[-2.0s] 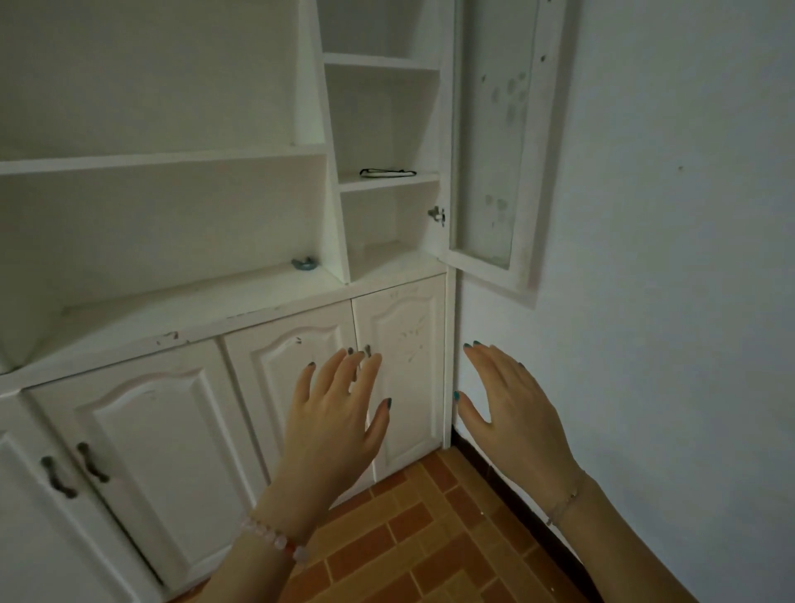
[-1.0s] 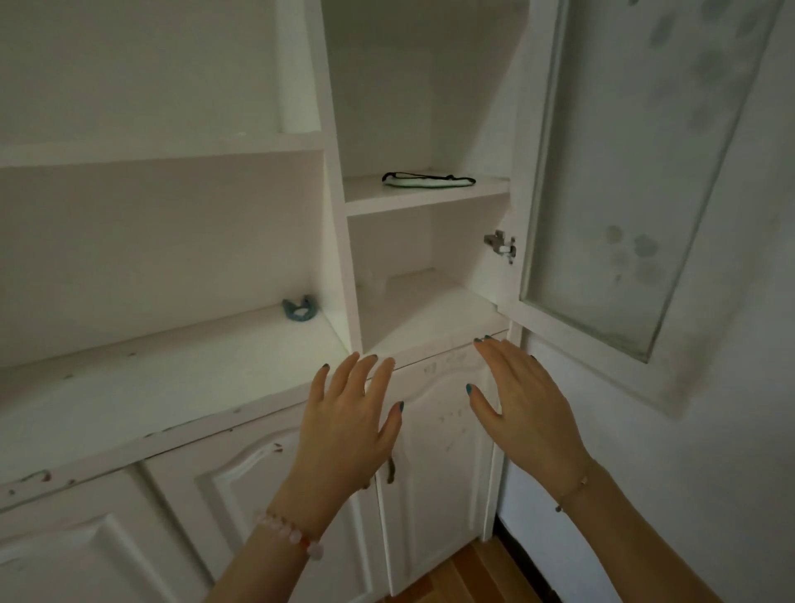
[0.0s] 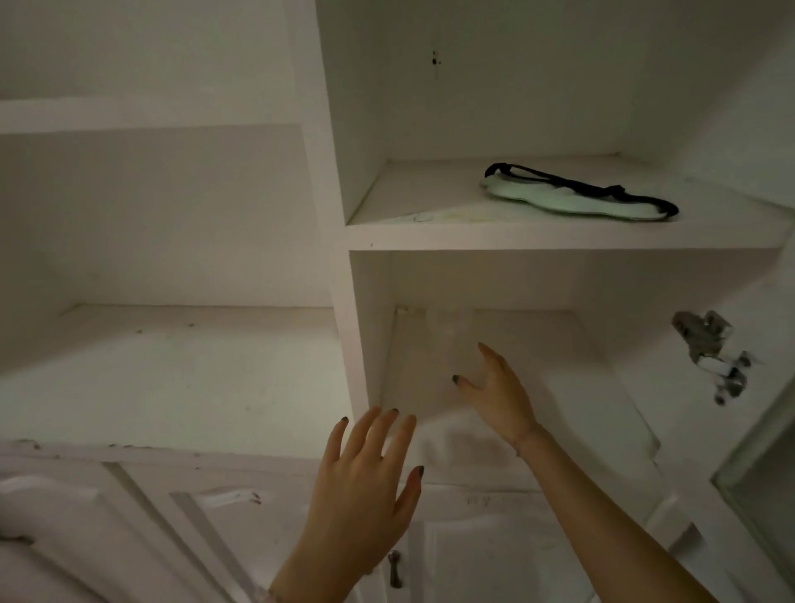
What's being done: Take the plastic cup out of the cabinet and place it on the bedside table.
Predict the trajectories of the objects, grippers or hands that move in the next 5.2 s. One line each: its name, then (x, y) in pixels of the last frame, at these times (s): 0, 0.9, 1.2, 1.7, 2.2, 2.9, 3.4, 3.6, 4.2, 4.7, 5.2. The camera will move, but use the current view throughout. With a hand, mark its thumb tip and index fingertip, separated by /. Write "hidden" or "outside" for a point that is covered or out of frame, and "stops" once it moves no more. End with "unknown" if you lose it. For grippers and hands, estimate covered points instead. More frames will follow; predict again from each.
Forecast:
stack of clear plastic cups: (448, 332) (451, 335) (464, 354) (438, 453) (367, 551) outside hidden hidden hidden hidden hidden
left hand: (419, 468)/(409, 427) (379, 470)/(371, 440) (369, 483)/(363, 441) (371, 479)/(375, 426) (255, 567)/(322, 516) outside unknown
right hand: (453, 374)/(480, 339) (438, 348)/(457, 333) (446, 377)/(462, 360) (427, 481)/(448, 441) (352, 591)/(380, 530) outside unknown

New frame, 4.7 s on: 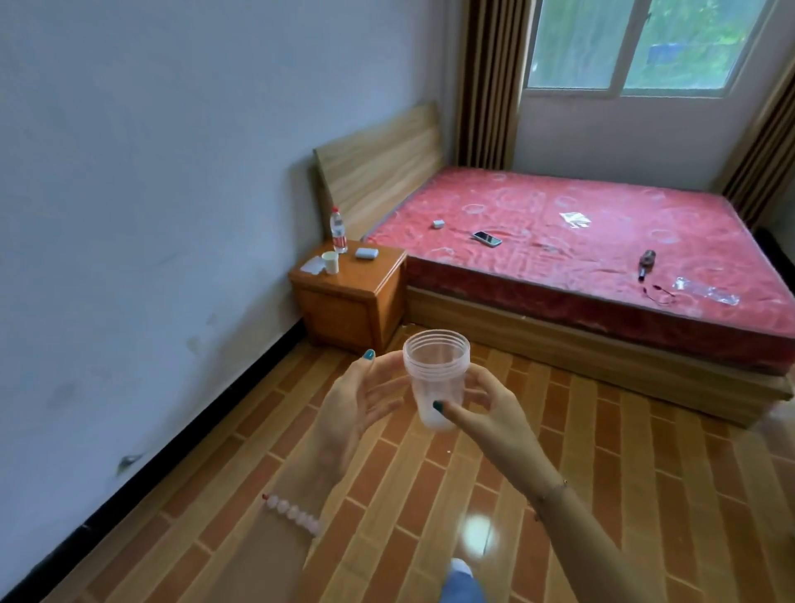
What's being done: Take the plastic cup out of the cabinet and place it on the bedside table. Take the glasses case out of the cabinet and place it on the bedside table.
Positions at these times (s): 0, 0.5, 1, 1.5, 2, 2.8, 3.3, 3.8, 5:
stack of clear plastic cups: (437, 378) (433, 256) (400, 225) (360, 201) (349, 204) (343, 239) (349, 250) stops
left hand: (368, 355)/(410, 356) (386, 257)/(407, 257) (368, 227)/(384, 228) (337, 201)/(349, 202) (334, 208)/(340, 209) (334, 233)/(327, 241) (333, 233)/(325, 240) (335, 213)/(327, 214) (396, 156)/(401, 152)
right hand: (432, 399)/(443, 363) (430, 277)/(433, 260) (401, 244)/(403, 234) (363, 216)/(365, 210) (351, 218)/(351, 215) (347, 252)/(347, 248) (351, 262)/(350, 259) (364, 222)/(360, 215) (412, 160)/(426, 154)

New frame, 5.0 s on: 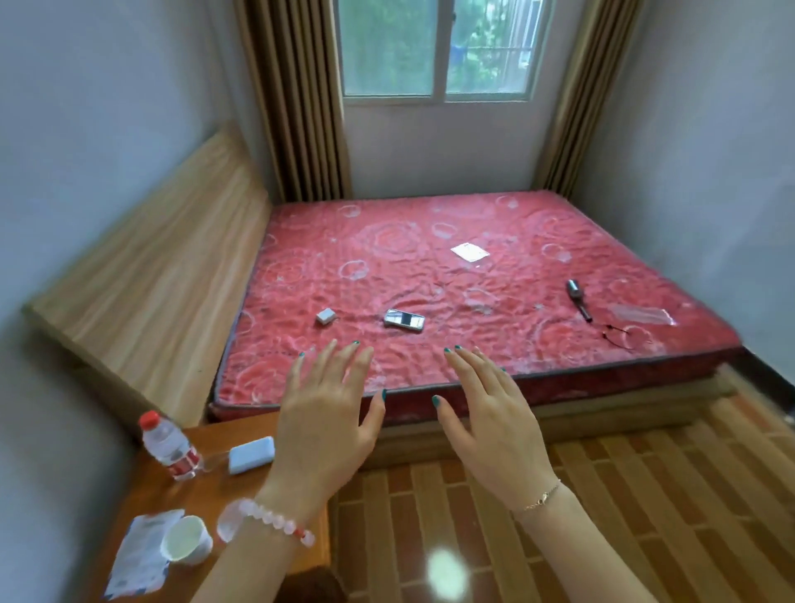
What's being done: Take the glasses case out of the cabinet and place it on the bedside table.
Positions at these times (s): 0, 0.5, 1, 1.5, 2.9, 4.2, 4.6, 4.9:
left hand: (376, 391)/(365, 355) (747, 489)/(702, 418) outside unknown
right hand: (435, 396)/(446, 352) outside unknown

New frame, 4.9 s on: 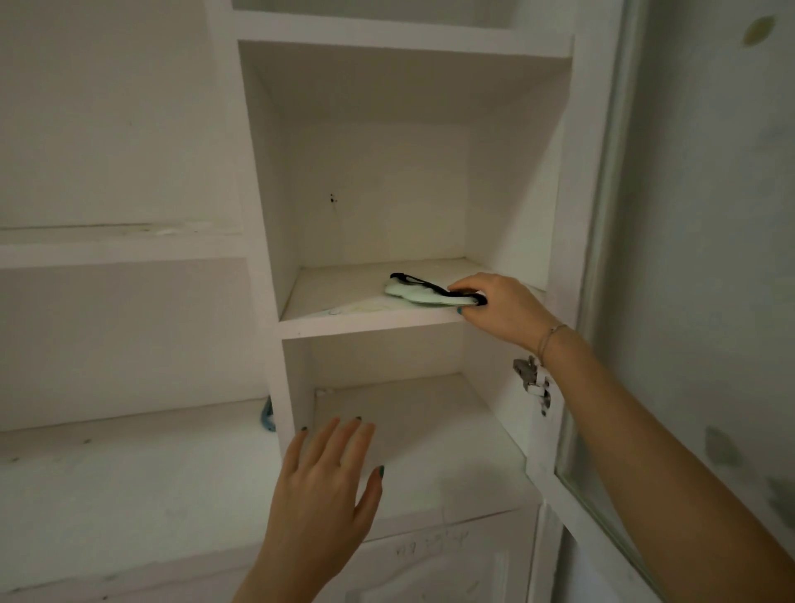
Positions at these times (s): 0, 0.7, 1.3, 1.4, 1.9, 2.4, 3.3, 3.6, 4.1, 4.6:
green cloud-shaped eye mask with black strap: (434, 291) (408, 365) outside outside outside hidden hidden hidden hidden hidden
left hand: (377, 456)/(366, 441) (322, 433)/(343, 418) (218, 576)/(244, 563) (183, 585)/(219, 579) outside unknown
right hand: (464, 306)/(446, 286) (458, 396)/(445, 370) outside outside outside unknown

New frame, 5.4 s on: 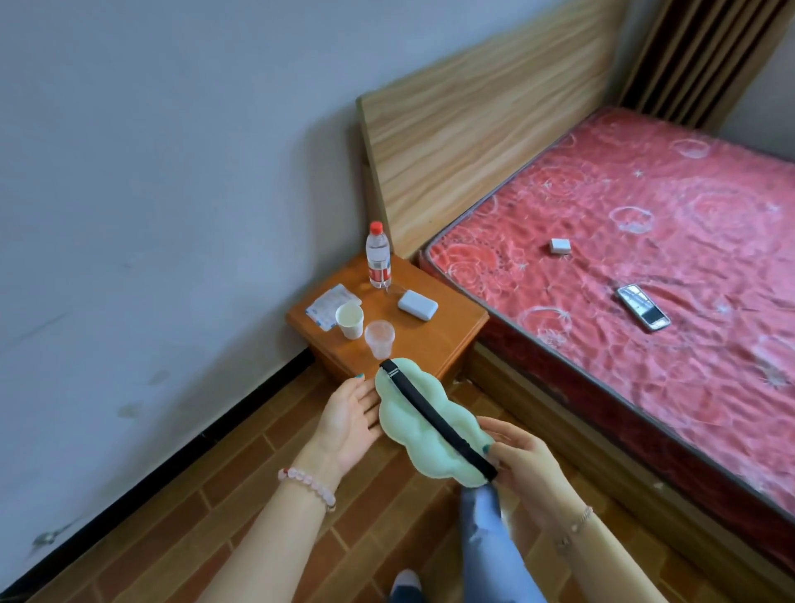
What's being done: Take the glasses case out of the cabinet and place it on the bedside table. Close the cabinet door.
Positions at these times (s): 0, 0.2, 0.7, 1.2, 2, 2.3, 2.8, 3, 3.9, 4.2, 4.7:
green cloud-shaped eye mask with black strap: (432, 423) (452, 376) (457, 319) (427, 309) (407, 330) stops
left hand: (368, 376)/(391, 377) (397, 336)/(415, 339) (414, 291)/(422, 300) (393, 279)/(400, 282) (374, 288)/(364, 277) (381, 298)/(370, 289) (387, 285)/(372, 268) (386, 274)/(369, 252) (388, 166)/(374, 150) (384, 161)/(383, 131) (522, 170)/(536, 130)
right hand: (488, 458)/(470, 428) (498, 399)/(480, 379) (494, 324)/(479, 317) (460, 315)/(449, 308) (431, 330)/(427, 325) (432, 330)/(438, 328) (431, 290)/(437, 287) (430, 255)/(432, 251) (460, 162)/(466, 142) (448, 163)/(465, 134) (589, 184)/(637, 146)

